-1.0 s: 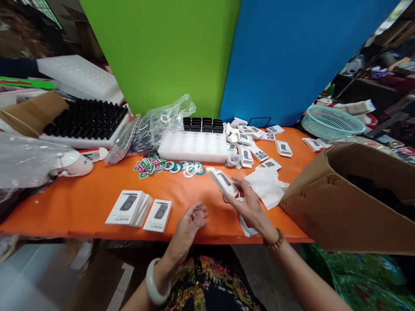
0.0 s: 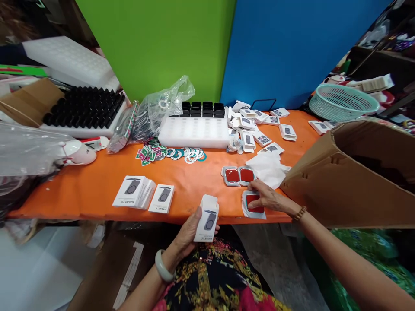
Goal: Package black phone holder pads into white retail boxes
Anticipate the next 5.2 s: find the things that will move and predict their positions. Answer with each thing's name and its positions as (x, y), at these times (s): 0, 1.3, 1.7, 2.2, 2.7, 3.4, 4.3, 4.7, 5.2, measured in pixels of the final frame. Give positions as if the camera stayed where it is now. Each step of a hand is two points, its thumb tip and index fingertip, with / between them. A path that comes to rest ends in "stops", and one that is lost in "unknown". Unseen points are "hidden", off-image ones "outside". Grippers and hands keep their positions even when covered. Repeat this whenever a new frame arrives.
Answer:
white retail box: (207, 220) (211, 245) (207, 244) (207, 249) (207, 250) (206, 251) (177, 189) (166, 189) (164, 192)
white retail box: (248, 141) (248, 141) (248, 141) (248, 141) (248, 141) (248, 141) (248, 141) (248, 138) (208, 193)
wrapped red-backed holder pad: (254, 204) (204, 222) hidden hidden hidden hidden hidden hidden hidden
left hand: (202, 206)/(215, 216) (204, 219)/(220, 221) (207, 236)/(201, 216) (205, 234)/(207, 234) (206, 235)/(204, 233) (203, 233)/(202, 236) (181, 196)/(177, 181) (170, 194)/(167, 183) (183, 186)/(207, 195)
right hand: (251, 203)/(251, 193) (209, 222)/(209, 220) (208, 238)/(204, 224) (211, 234)/(213, 240) (212, 237)/(211, 238) (210, 233)/(209, 237) (221, 157)/(224, 154) (248, 135)/(247, 137) (223, 188)/(223, 182)

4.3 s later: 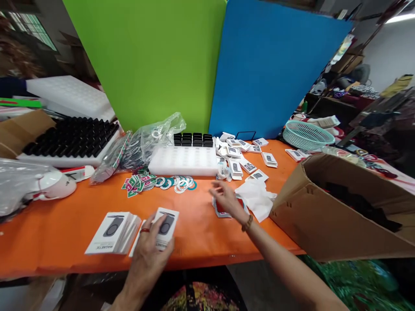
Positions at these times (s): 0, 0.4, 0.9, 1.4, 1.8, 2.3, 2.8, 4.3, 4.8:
white retail box: (165, 227) (153, 227) (151, 231) stops
white retail box: (235, 168) (236, 167) (199, 231) (194, 259) (190, 257) (192, 261) (199, 281) (198, 269) (196, 266)
wrapped red-backed holder pad: (222, 207) (222, 207) (222, 207) (222, 207) (218, 212) (214, 240) (213, 247) (202, 241) (197, 242)
left hand: (169, 236)/(165, 217) (157, 232)/(155, 219) (172, 224)/(198, 234) (183, 259)/(199, 253) (183, 250)/(196, 252) (183, 246)/(199, 256) (194, 262)/(207, 271) (185, 251)/(205, 264) (185, 251)/(203, 255)
right hand: (211, 189)/(213, 186) (235, 165)/(234, 167) (213, 225)/(213, 218) (225, 205)/(218, 193) (220, 215)/(212, 202) (213, 237)/(206, 223) (210, 242)/(202, 231) (202, 235)/(199, 228) (198, 242)/(200, 240)

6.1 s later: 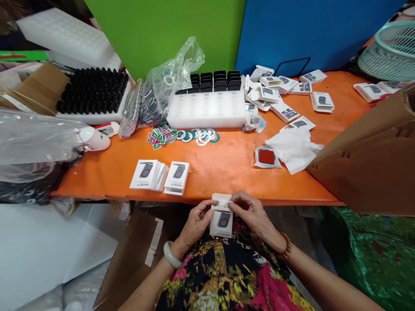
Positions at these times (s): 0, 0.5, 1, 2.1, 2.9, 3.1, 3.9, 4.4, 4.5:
white retail box: (222, 219) (222, 222) (219, 220) (221, 224) (220, 226) (220, 225) (176, 172) (175, 172) (171, 173)
white retail box: (301, 124) (301, 124) (301, 124) (301, 124) (301, 124) (301, 124) (301, 124) (304, 101) (271, 106)
white tissue sheet: (294, 148) (294, 148) (294, 148) (294, 148) (294, 148) (294, 148) (294, 148) (291, 140) (309, 120)
left hand: (215, 210)/(218, 205) (217, 211)/(220, 211) (214, 207)/(215, 208) (219, 213)/(216, 210) (218, 213)/(214, 214) (217, 212)/(217, 210) (171, 178)/(181, 173) (186, 171)/(179, 160) (192, 166)/(189, 161)
right hand: (229, 203)/(230, 207) (226, 216)/(224, 210) (225, 214)/(225, 206) (226, 212)/(223, 214) (222, 215)/(217, 214) (222, 212)/(219, 212) (277, 116)/(284, 109) (288, 109)/(301, 96) (263, 120)/(268, 99)

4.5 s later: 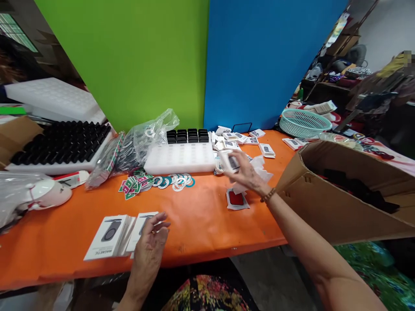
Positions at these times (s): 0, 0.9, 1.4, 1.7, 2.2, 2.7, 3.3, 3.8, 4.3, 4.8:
white retail box: (230, 162) (195, 262) (190, 267) (191, 261) (184, 262) (188, 269) (190, 274) (201, 280) (204, 287) (205, 295)
wrapped red-backed holder pad: (236, 199) (236, 199) (236, 199) (236, 199) (236, 199) (235, 198) (237, 214) (203, 237) (210, 245) (208, 257)
white tissue sheet: (253, 175) (212, 183) (212, 179) (251, 174) (257, 176) (258, 181) stops
blue and white cloth: (219, 167) hidden hidden (229, 174) (232, 172) stops
left hand: (166, 223)/(164, 215) (190, 253)/(186, 253) (185, 266)/(185, 252) (190, 265)/(194, 252) (184, 261)/(182, 250) (191, 271)/(196, 256) (189, 265)/(199, 257) (205, 281)/(209, 263) (209, 298)/(216, 272) (207, 305)/(218, 272)
right hand: (226, 171)/(227, 156) (219, 181)/(219, 174) (219, 176)/(219, 171) (253, 178)/(256, 174) (257, 180)/(254, 178) (235, 193)/(235, 187) (231, 210)/(234, 202) (203, 231)/(207, 217) (208, 239)/(209, 228) (203, 250)/(202, 238)

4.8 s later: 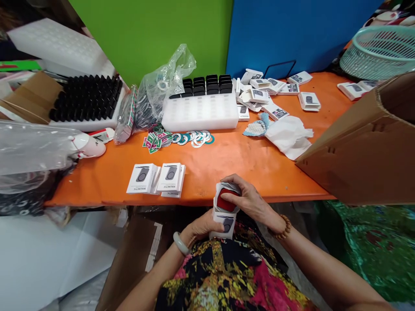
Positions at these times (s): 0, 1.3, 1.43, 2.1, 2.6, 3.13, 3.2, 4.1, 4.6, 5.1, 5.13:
wrapped red-backed holder pad: (227, 200) (226, 212) (224, 209) hidden hidden hidden hidden hidden hidden hidden hidden
left hand: (226, 230)/(235, 212) (226, 235)/(237, 217) (223, 230)/(235, 214) (221, 218)/(213, 204) (222, 221)/(219, 207) (216, 216)/(220, 217) (216, 216)/(220, 218) (219, 216)/(217, 215) (217, 212)/(216, 214) (216, 216)/(215, 210) (215, 214)/(215, 206)
right hand: (223, 194)/(222, 185) (223, 219)/(214, 206) (225, 214)/(217, 203) (224, 212)/(218, 205) (222, 217)/(221, 214) (229, 219)/(227, 213) (229, 220)/(225, 215) (226, 213)/(224, 216) (221, 210)/(224, 216) (220, 215)/(219, 212) (220, 212)/(219, 209)

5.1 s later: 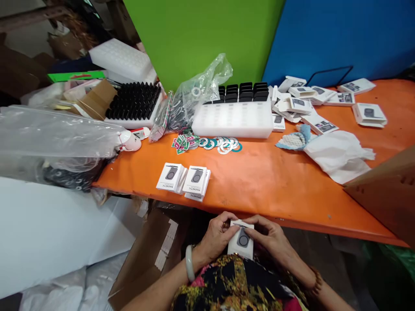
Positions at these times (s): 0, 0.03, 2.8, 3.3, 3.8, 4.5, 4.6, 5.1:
white retail box: (241, 239) (241, 237) (195, 177) hidden hidden hidden hidden hidden
stack of white retail boxes: hidden hidden (196, 185) (197, 182) (206, 186) (217, 181) (218, 181) (219, 184)
left hand: (239, 228)/(239, 221) (239, 226)/(238, 217) (162, 261)/(167, 258) (188, 183)/(191, 184) (217, 195)/(187, 189) (231, 198)/(193, 176) (231, 199)/(192, 175) (228, 198)/(194, 174)
right hand: (245, 228)/(243, 225) (245, 225)/(243, 221) (224, 169)/(224, 169) (185, 165)/(191, 176) (210, 172)/(201, 170) (226, 163)/(211, 160) (227, 164)/(212, 160) (224, 184)/(212, 162)

